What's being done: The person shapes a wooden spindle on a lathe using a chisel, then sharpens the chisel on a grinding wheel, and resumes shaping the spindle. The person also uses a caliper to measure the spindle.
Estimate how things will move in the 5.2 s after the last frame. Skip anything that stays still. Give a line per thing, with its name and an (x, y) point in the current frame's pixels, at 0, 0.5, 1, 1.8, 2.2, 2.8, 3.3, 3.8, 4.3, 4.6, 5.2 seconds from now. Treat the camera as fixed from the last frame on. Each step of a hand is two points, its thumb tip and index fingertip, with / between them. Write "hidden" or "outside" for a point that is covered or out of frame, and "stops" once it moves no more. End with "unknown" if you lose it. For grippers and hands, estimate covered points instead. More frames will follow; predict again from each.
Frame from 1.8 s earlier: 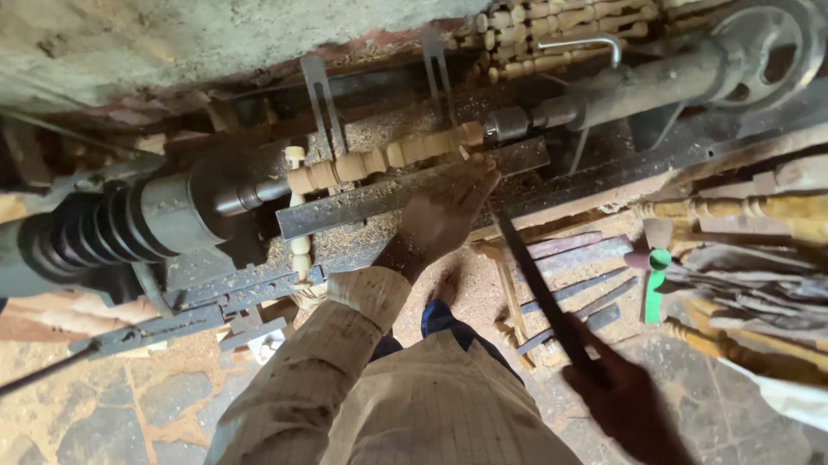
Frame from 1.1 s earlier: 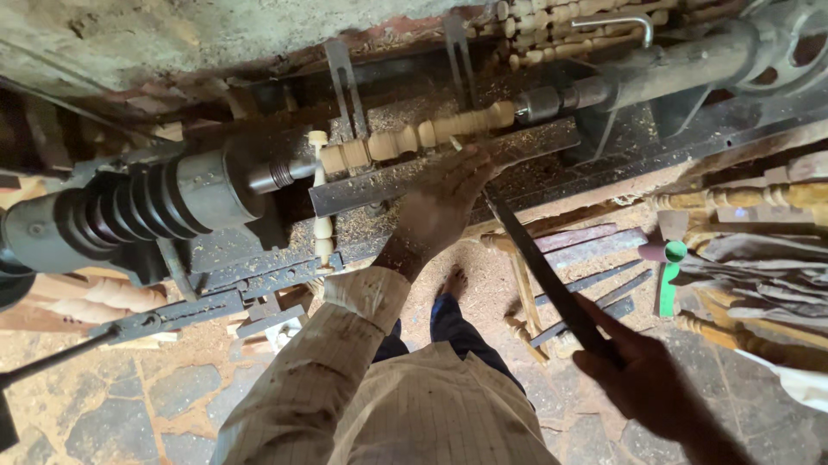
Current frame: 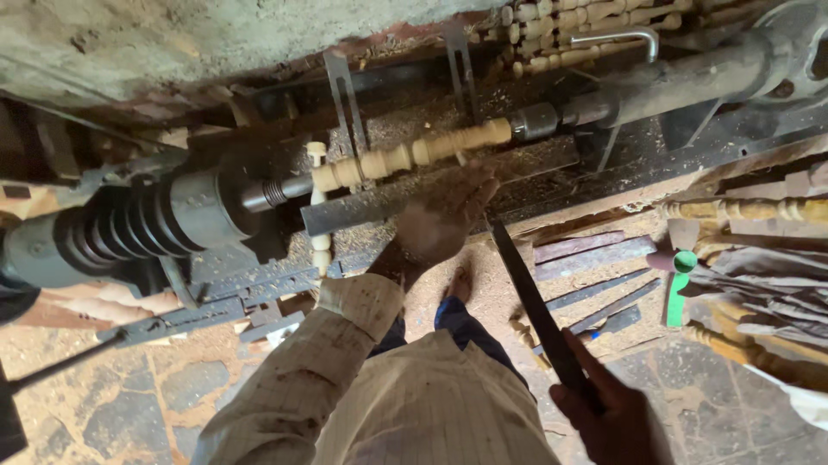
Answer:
long dark flat steel chisel: (528, 289) (481, 287) (554, 256) (508, 288) (557, 269) (585, 212) (550, 259) (532, 273) (555, 225) (537, 243) (475, 324)
left hand: (473, 204)/(493, 173) (493, 194)/(508, 177) (491, 181)/(507, 168) (505, 196)/(521, 180) (516, 188)/(518, 172) (502, 168)/(503, 151) (494, 183)/(507, 169) (472, 198)/(483, 181) (449, 185)/(467, 166) (441, 196)/(458, 174) (431, 228)/(448, 213)
right hand: (552, 387)/(570, 334) (460, 387)/(502, 344) (613, 354)/(615, 296) (493, 382)/(532, 334) (586, 378)/(601, 317) (665, 274)/(645, 230) (593, 356)/(601, 304) (575, 367)/(583, 310) (644, 293)/(621, 243) (616, 318)/(594, 265) (509, 443)/(525, 388)

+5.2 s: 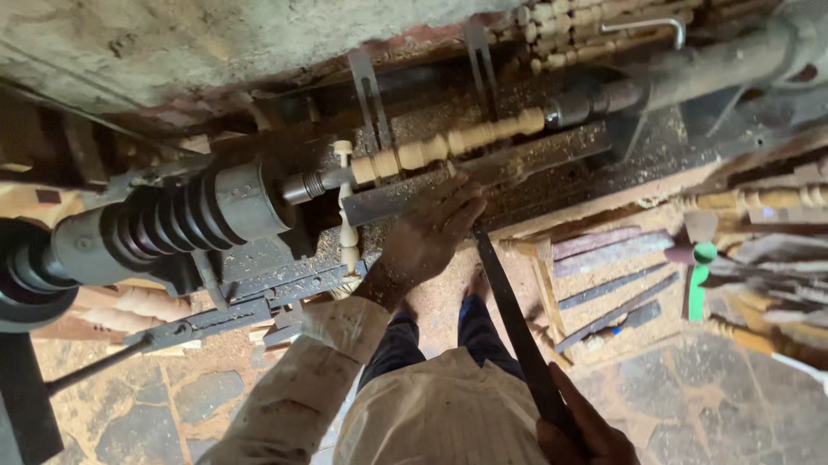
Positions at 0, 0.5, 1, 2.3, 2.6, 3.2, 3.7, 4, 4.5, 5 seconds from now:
long dark flat steel chisel: (510, 310) (496, 312) (504, 294) (507, 303) (558, 250) (518, 286) (525, 314) (563, 269) (574, 263) (526, 285)
left hand: (464, 215)/(483, 199) (449, 212)/(475, 195) (454, 203)/(474, 192) (460, 195)/(471, 184) (472, 201)/(471, 183) (460, 197)/(469, 182) (494, 202)/(508, 190) (509, 184)/(514, 164) (514, 175)/(522, 164) (513, 192)/(530, 174)
right hand: (548, 430)/(560, 375) (513, 425)/(538, 370) (543, 418)/(556, 368) (541, 420)/(554, 357) (661, 343)/(643, 290) (573, 403)/(574, 343) (542, 427)/(566, 372) (616, 370)/(618, 312) (629, 359)/(630, 312) (526, 397)/(557, 343)

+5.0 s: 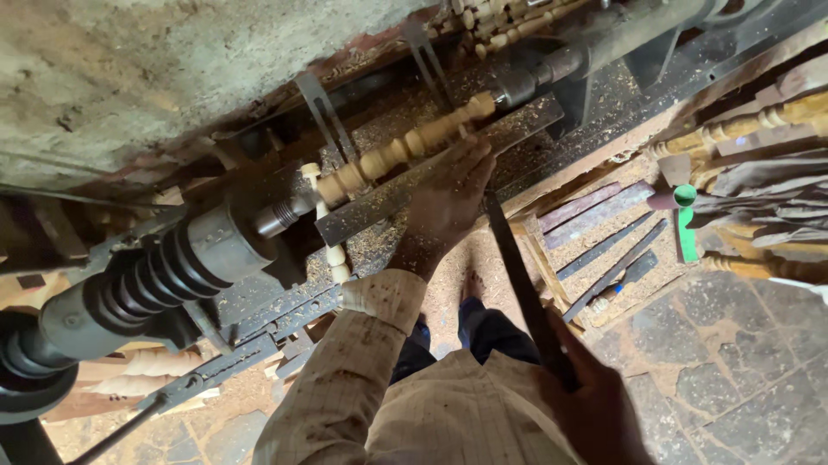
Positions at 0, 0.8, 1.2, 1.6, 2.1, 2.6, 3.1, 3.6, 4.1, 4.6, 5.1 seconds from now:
long dark flat steel chisel: (514, 265) (564, 209) (549, 253) (528, 254) (554, 244) (576, 201) (589, 165) (577, 158) (576, 203) (554, 254) (522, 252)
left hand: (482, 178)/(494, 157) (488, 166)/(484, 145) (495, 159)/(504, 145) (493, 166)/(508, 144) (506, 159)/(509, 144) (503, 153)/(505, 133) (503, 137)/(507, 117) (481, 155)/(469, 131) (488, 162)/(485, 138) (490, 161)/(501, 146) (492, 158)/(506, 142)
right hand: (537, 372)/(556, 314) (655, 270)/(635, 219) (595, 341)/(605, 289) (558, 352)/(578, 304) (603, 337)/(609, 284) (669, 274)/(649, 221) (697, 202)/(669, 169) (678, 184)/(640, 150) (664, 260)/(640, 215) (593, 338)/(603, 281) (538, 348)/(562, 300)

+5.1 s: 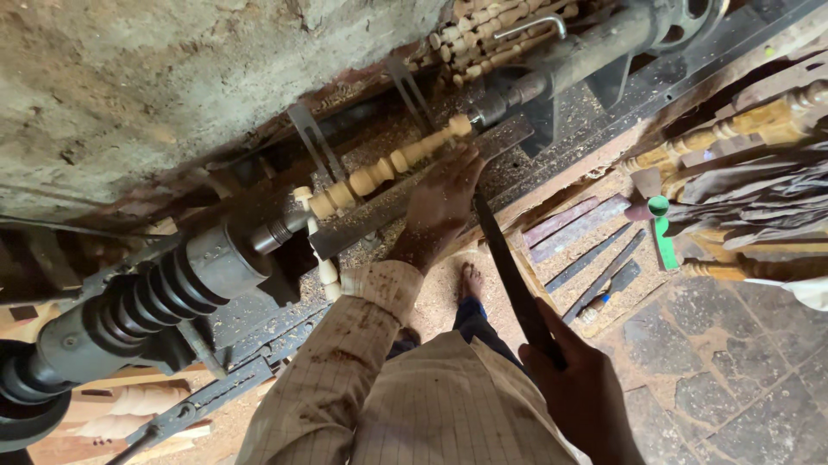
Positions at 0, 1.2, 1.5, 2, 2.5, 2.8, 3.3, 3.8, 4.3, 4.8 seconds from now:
long dark flat steel chisel: (505, 262) (492, 171) stops
wide chisel with blue-banded wooden handle: (600, 301) (600, 301) (600, 301) (605, 299) (620, 287) (576, 296) (442, 298) (430, 301) (431, 312) (415, 301)
left hand: (470, 174)/(482, 159) (400, 389)/(384, 379) (411, 370)/(401, 356) (407, 385)/(396, 381) (420, 391)/(400, 386) (457, 373)/(456, 372) (420, 284)/(411, 252) (402, 275)/(400, 248) (396, 282)/(397, 250) (387, 265)/(384, 238)
right hand: (523, 350)/(543, 303) (519, 199)/(524, 181) (534, 287)/(536, 281) (577, 301)/(600, 298) (599, 269)/(603, 284) (567, 309)/(574, 310) (446, 329)/(435, 304) (432, 317)/(430, 328) (448, 348)/(453, 306) (434, 350)/(433, 295)

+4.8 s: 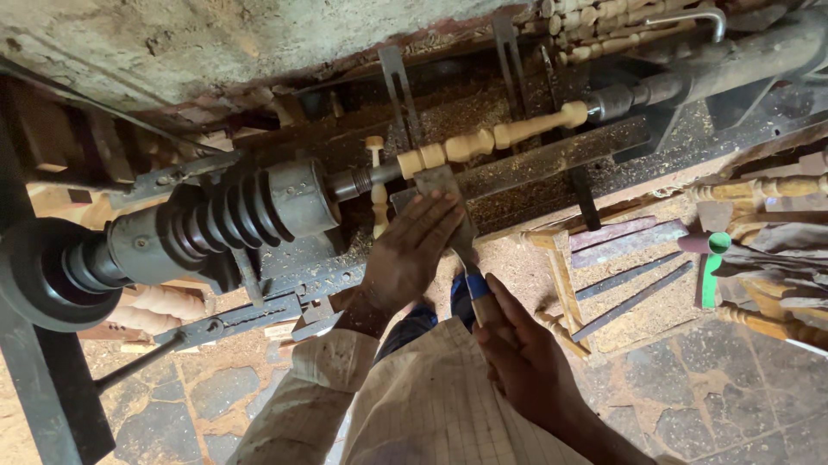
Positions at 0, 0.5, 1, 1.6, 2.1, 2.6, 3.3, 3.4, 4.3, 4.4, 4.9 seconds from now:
wide chisel with blue-banded wooden handle: (476, 284) (480, 282) (523, 262) (520, 251) (536, 271) (485, 287) (486, 278) (495, 273) (559, 221) (543, 241) (478, 280)
left hand: (452, 239)/(459, 211) (455, 233)/(462, 210) (473, 231)/(475, 195) (477, 245)/(477, 207) (492, 253)/(503, 225) (447, 232)/(461, 214) (447, 230)/(461, 207) (450, 229)/(462, 206) (503, 224)/(484, 196) (496, 232)/(477, 202) (453, 235)/(455, 205)
right hand: (483, 337)/(490, 281) (486, 333)/(492, 276) (543, 302)/(530, 246) (528, 287)/(519, 245) (545, 295)/(551, 268) (492, 328)/(496, 274) (489, 330)/(494, 264) (499, 327)/(495, 258) (606, 261)/(557, 206) (572, 285)/(543, 226) (476, 336)/(483, 268)

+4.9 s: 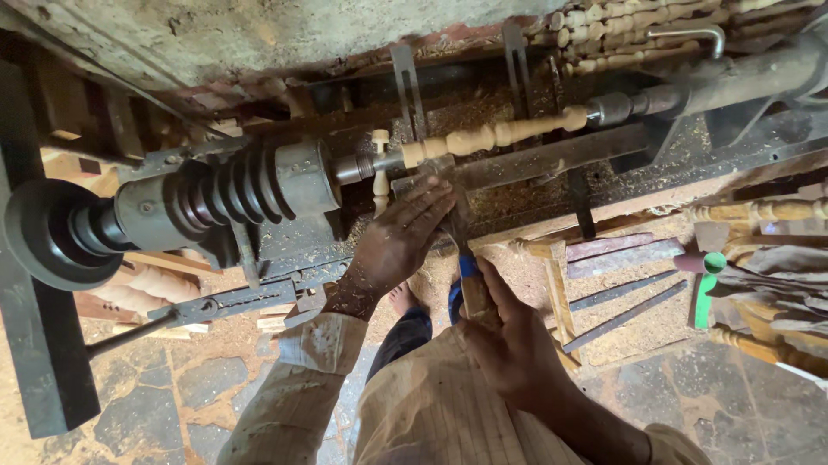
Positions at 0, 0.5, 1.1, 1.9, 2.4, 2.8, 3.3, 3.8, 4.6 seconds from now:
wide chisel with blue-banded wooden handle: (468, 265) (470, 260) (537, 230) (498, 269) (479, 271) (444, 267) (496, 274) (515, 262) (519, 254)
left hand: (449, 229)/(453, 198) (445, 226)/(449, 200) (491, 215)/(479, 187) (476, 229)/(491, 196) (461, 227)/(483, 194) (447, 227)/(474, 194) (462, 224)/(490, 196) (480, 218)/(487, 189) (484, 220)/(484, 189)
right hand: (464, 324)/(476, 260) (466, 315)/(482, 250) (581, 273)/(551, 217) (495, 327)/(511, 262) (458, 327)/(494, 269) (402, 314)/(463, 255) (487, 329)/(511, 259) (520, 304)/(518, 243) (532, 292)/(522, 237)

